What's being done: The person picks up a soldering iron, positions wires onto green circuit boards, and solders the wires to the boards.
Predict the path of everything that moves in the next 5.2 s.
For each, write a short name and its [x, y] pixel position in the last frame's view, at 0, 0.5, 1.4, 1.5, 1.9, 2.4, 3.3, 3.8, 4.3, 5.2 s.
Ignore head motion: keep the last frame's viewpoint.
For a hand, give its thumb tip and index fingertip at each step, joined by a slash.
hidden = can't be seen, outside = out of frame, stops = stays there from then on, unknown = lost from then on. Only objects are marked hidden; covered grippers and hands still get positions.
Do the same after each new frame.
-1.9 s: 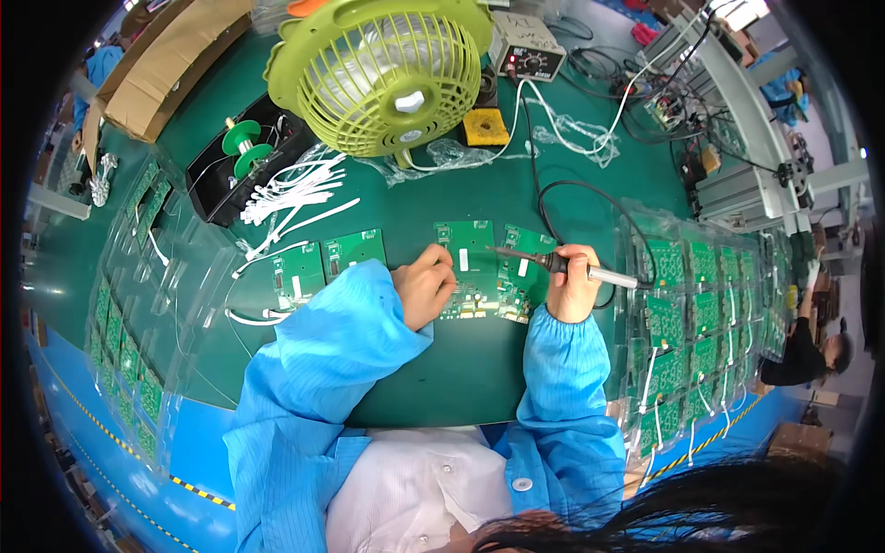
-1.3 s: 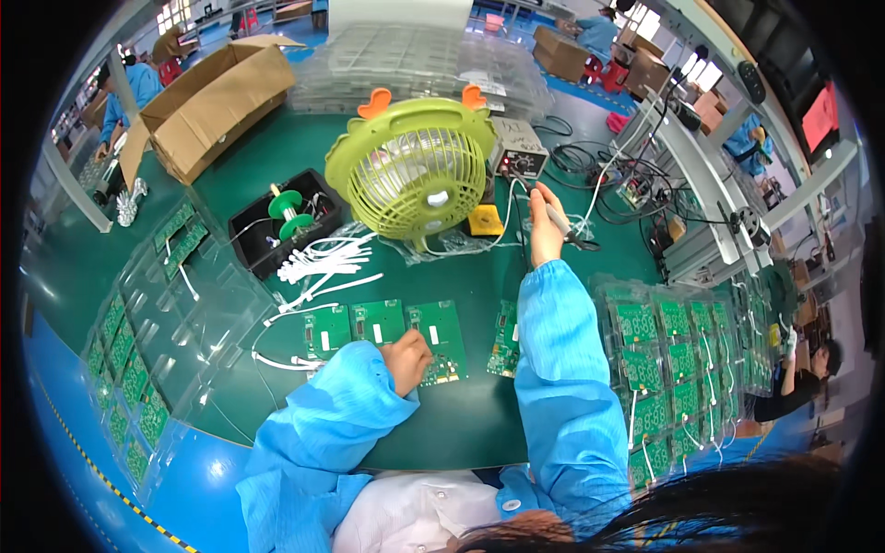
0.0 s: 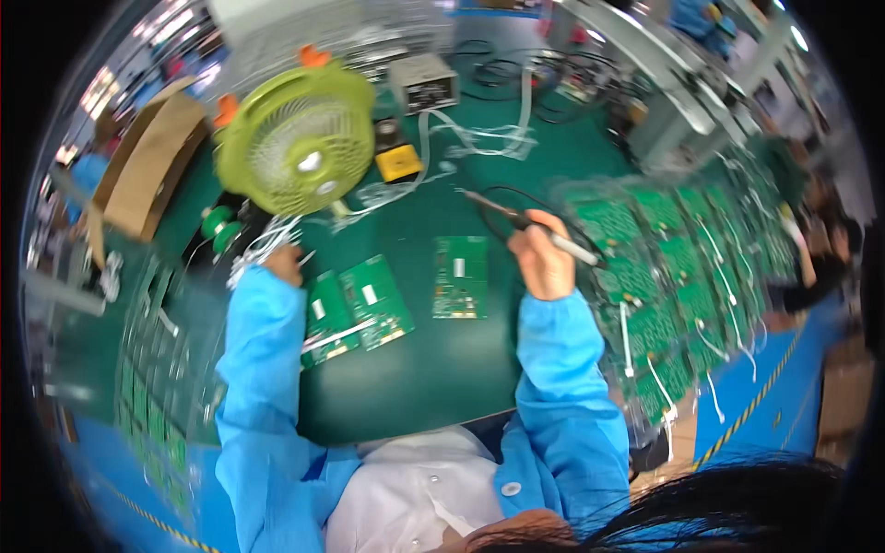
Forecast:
soldering iron: [534, 228] [535, 222] [489, 255] [474, 265] [462, 271] [467, 272] [489, 270] [505, 296] [495, 308] [491, 309]
short white wire: [304, 259] [432, 272] [419, 298] [417, 300] [441, 315] [435, 306] [422, 317] [428, 321] [425, 323] hidden
left hand: [291, 269]/[295, 261] [419, 287]/[424, 274] [414, 318]/[414, 298] [420, 327]/[425, 310] [442, 331]/[447, 318] [435, 316]/[438, 310] [424, 319]/[422, 317] [425, 327]/[420, 325] [424, 327]/[420, 325] unknown
right hand: [531, 233]/[529, 213] [539, 229]/[538, 208] [493, 272]/[491, 254] [470, 288]/[471, 266] [445, 313]/[454, 273] [442, 308]/[457, 269] [473, 282]/[468, 253] [486, 288]/[506, 292] [479, 299]/[495, 304] [470, 303]/[487, 307]

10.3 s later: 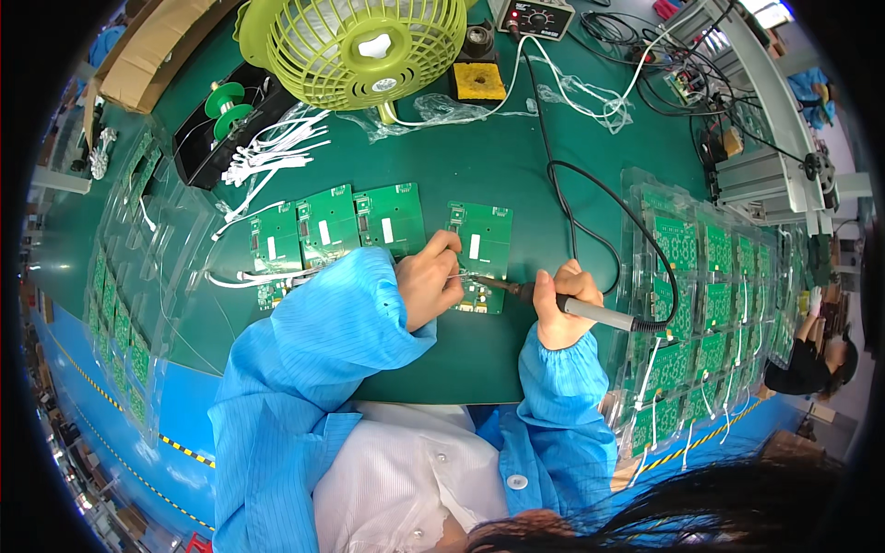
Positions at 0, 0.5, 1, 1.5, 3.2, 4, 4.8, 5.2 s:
soldering iron: [553, 299] [559, 294] [553, 296] [547, 298] [529, 305] [557, 301] [548, 303] [542, 302]
right hand: [535, 276]/[553, 295] [541, 273]/[554, 290] [533, 277]/[549, 291] [529, 279]/[544, 295] [511, 282]/[523, 299] [539, 275]/[555, 295] [527, 276]/[543, 297] [521, 276]/[536, 297]

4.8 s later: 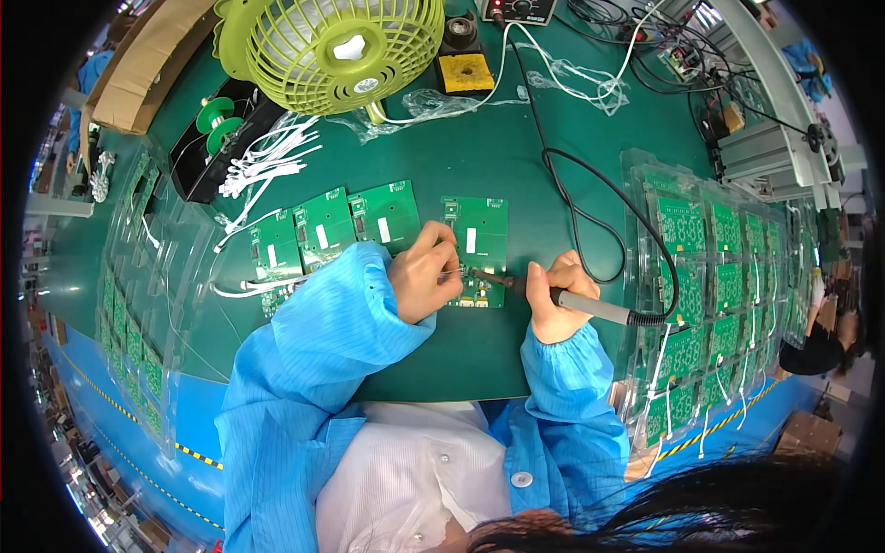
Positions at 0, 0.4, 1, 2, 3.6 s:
soldering iron: [550, 293] [544, 293] [533, 293] [552, 290] [530, 293]
right hand: [527, 267]/[545, 288] [521, 267]/[537, 288] [508, 269]/[523, 286] [528, 264]/[547, 284] [506, 269]/[519, 285]

